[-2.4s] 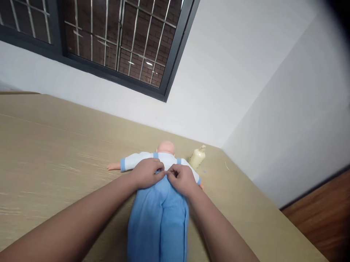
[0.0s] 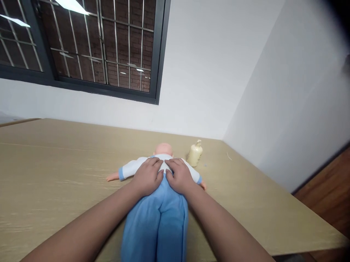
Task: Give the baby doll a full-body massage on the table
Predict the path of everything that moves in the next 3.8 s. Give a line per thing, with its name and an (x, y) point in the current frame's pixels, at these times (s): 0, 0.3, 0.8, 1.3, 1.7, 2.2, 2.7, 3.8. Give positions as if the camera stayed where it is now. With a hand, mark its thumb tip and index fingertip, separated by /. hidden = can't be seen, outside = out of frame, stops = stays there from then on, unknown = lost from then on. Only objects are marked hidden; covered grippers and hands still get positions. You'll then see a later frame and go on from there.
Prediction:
baby doll in blue overalls: (162, 183) (162, 183) (162, 183) (162, 183) (162, 183) (160, 180) (159, 173) (161, 166)
left hand: (162, 170)/(164, 162) (163, 170)/(165, 168) (164, 171)/(163, 168) (164, 170)/(165, 161) (160, 167)/(160, 159) (156, 164)/(145, 177) (161, 162)/(154, 158) (159, 167)/(151, 149)
right hand: (168, 171)/(164, 161) (166, 170)/(163, 167) (165, 172)/(164, 168) (166, 169)/(163, 162) (172, 165)/(170, 161) (165, 172)/(175, 157) (165, 168)/(179, 152) (173, 172)/(177, 162)

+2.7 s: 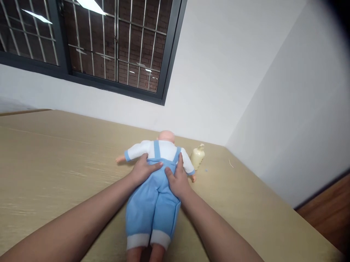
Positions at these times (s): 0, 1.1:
baby doll in blue overalls: (160, 172) (164, 166)
left hand: (163, 162)/(156, 157) (161, 167)/(155, 148)
right hand: (166, 169)/(181, 154) (174, 173)/(179, 164)

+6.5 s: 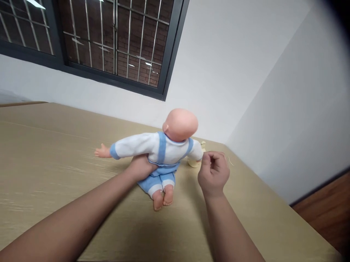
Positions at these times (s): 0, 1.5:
right hand: (206, 155)/(205, 157) (210, 168)/(210, 165)

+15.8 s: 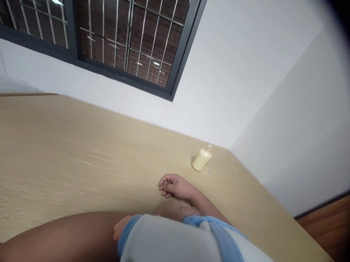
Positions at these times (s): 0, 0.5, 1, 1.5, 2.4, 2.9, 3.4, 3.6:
baby doll in blue overalls: hidden (208, 222) (181, 172) (174, 171) (173, 171) (171, 174) stops

